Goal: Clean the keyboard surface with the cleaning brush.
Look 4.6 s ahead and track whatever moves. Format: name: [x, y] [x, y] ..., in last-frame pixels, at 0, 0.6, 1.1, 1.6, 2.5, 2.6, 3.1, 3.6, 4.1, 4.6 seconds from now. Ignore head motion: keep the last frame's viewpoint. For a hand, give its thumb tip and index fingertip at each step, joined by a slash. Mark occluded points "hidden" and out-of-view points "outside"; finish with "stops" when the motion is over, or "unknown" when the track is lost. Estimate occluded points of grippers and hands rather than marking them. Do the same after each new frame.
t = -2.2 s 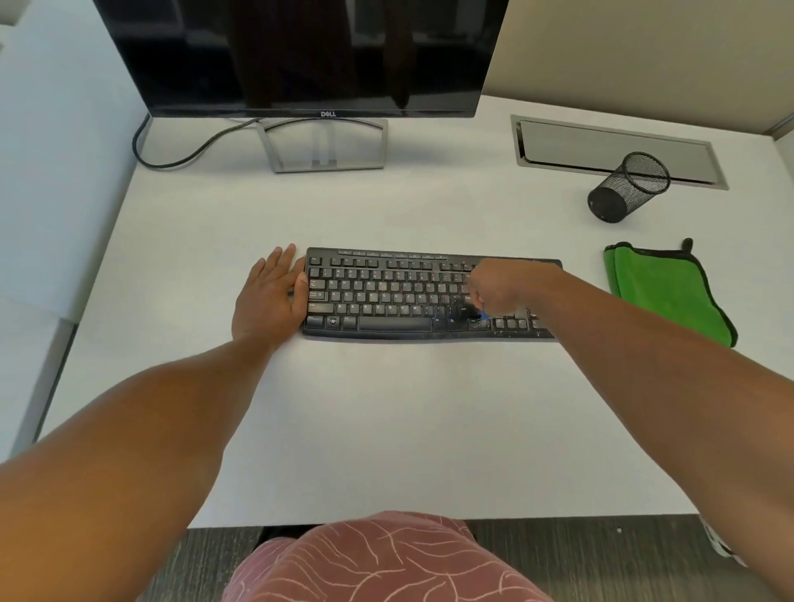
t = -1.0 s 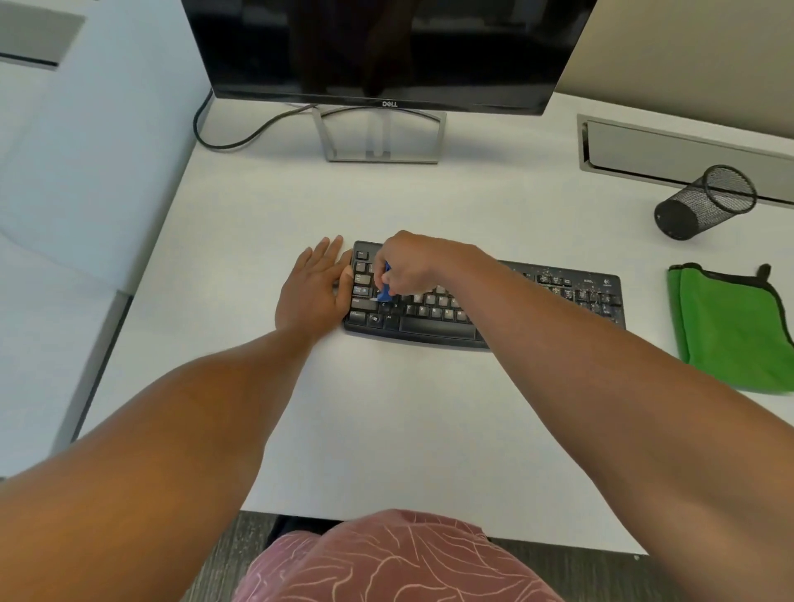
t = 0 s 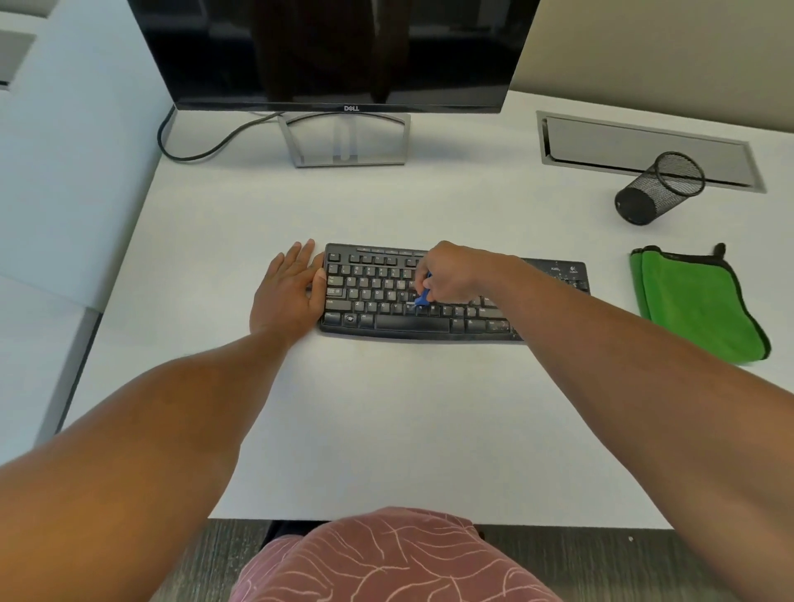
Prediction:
small blue cleaning brush: [424, 292] [492, 301] [485, 302] [505, 308] [454, 294] [460, 320] [435, 282] [349, 265] [341, 270] [376, 285]
right hand: [433, 282]/[422, 294] [506, 285]/[503, 300] [486, 290]/[489, 297] [496, 291]/[494, 293] [461, 292]/[460, 303] [459, 314]/[459, 318] [440, 279]/[435, 284] [353, 261]/[338, 271] [351, 265]/[350, 275] [387, 272]/[390, 281]

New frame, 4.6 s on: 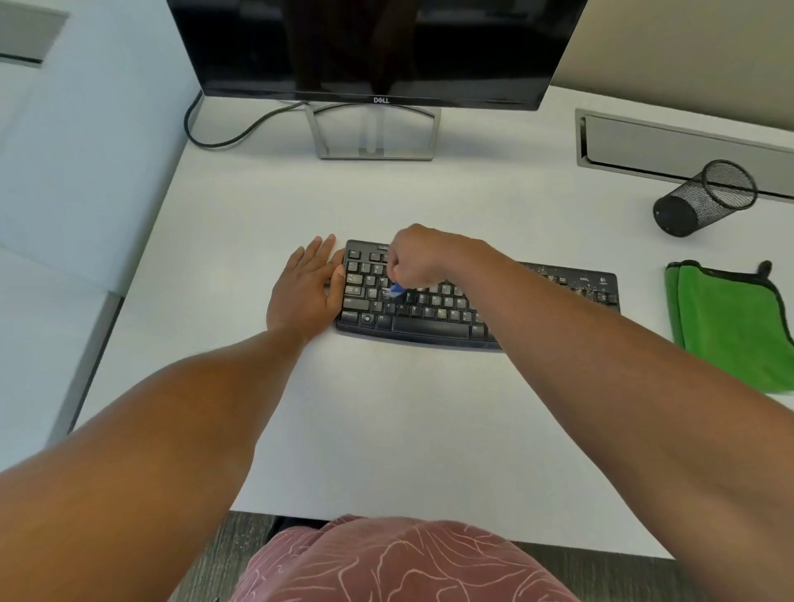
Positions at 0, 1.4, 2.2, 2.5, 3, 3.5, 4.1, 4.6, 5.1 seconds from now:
small blue cleaning brush: [396, 287] [488, 297] [444, 275] [371, 250] [372, 260] [416, 268] [485, 285] [503, 282] [512, 282]
right hand: [408, 274]/[410, 284] [498, 285]/[502, 294] [455, 261]/[458, 271] [376, 250]/[362, 257] [383, 246]/[379, 261] [426, 261]/[421, 272] [489, 270]/[493, 279] [518, 269]/[520, 275] [519, 272]/[521, 275]

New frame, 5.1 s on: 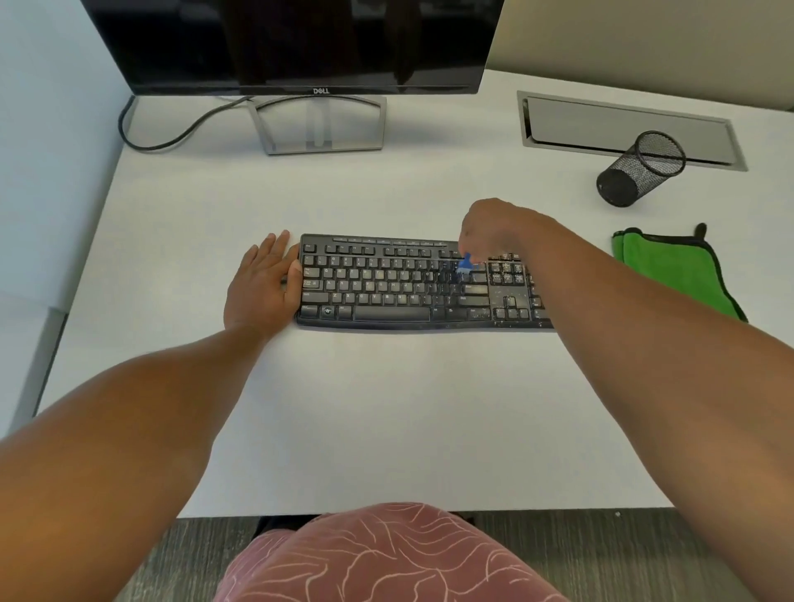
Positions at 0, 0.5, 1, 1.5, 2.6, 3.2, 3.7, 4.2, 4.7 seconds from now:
small blue cleaning brush: [465, 261] [430, 242] [323, 235] [357, 247] [464, 255] [433, 235] [412, 239] hidden hidden
right hand: [470, 250]/[473, 253] [440, 226]/[445, 232] [330, 233]/[325, 244] [355, 243]/[355, 242] [470, 238]/[473, 247] [425, 222]/[437, 235] [421, 222]/[420, 232] [443, 223]/[436, 225] [449, 222]/[443, 222]

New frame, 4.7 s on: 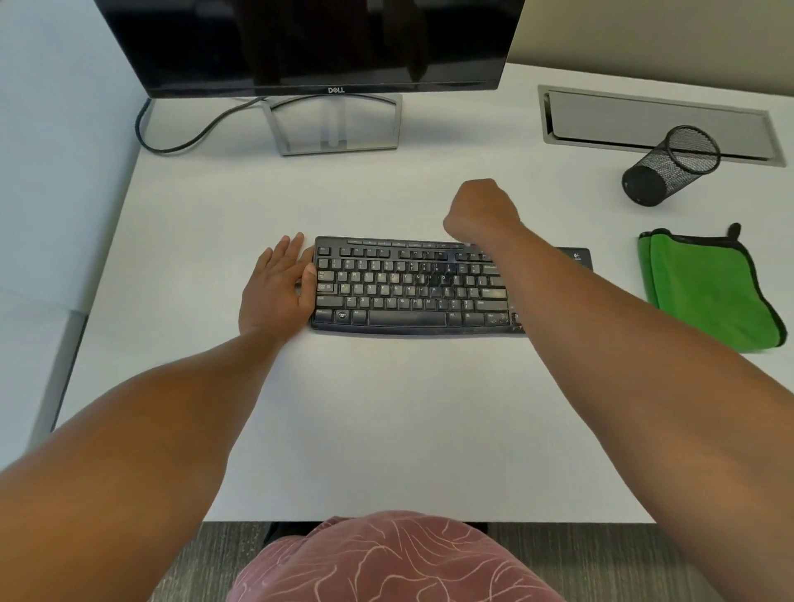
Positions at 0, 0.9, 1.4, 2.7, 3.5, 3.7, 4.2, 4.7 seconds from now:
small blue cleaning brush: hidden [471, 235] [469, 254] [441, 242] [444, 271] [461, 270] [488, 237] [489, 249]
right hand: [467, 225]/[461, 225] [475, 211]/[482, 225] [486, 238]/[487, 236] [448, 238]/[446, 237] [452, 264]/[449, 275] [465, 262]/[459, 271] [496, 233]/[485, 240] [501, 241]/[496, 251]

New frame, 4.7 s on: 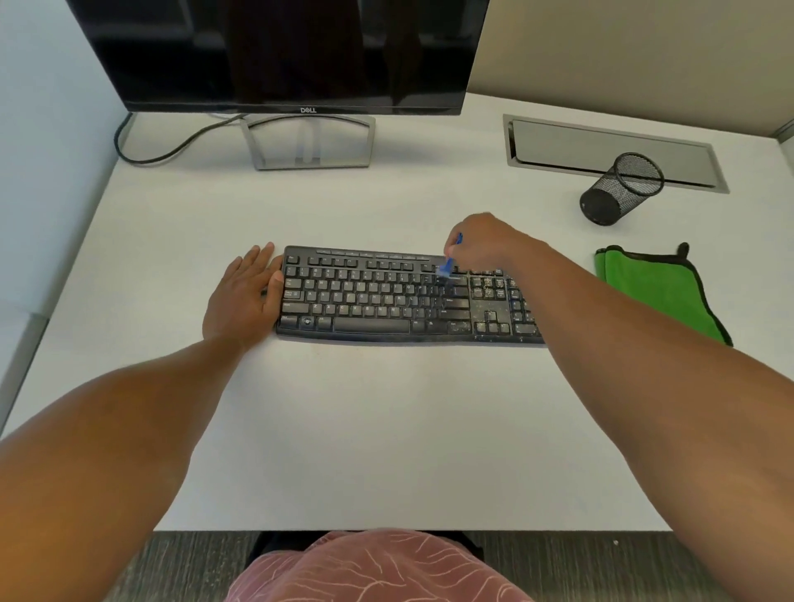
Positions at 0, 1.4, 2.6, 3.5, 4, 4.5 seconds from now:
small blue cleaning brush: [450, 259] [457, 244] [473, 248] [478, 261] [499, 268] [467, 263]
right hand: [461, 251]/[458, 262] [472, 238]/[463, 243] [487, 244]/[490, 248] [496, 245]/[493, 253] [505, 252]/[502, 256] [476, 243]/[475, 255]

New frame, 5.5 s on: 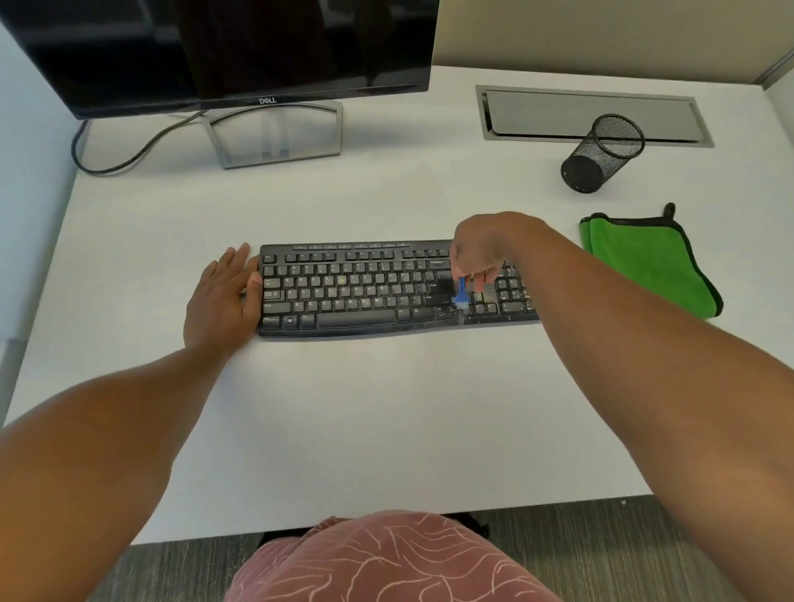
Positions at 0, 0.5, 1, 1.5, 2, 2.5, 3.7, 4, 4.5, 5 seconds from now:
small blue cleaning brush: [462, 289] [453, 270] [430, 244] [427, 278] [419, 287] [398, 272] [398, 302] [392, 282] [372, 269] [312, 277]
right hand: [459, 270]/[463, 278] [455, 253]/[455, 262] [438, 236]/[432, 247] [440, 267]/[437, 277] [428, 273]/[426, 284] [418, 270]/[416, 276] [398, 282]/[397, 289] [397, 265]/[401, 271] [375, 265]/[376, 278] [312, 277]/[306, 278]

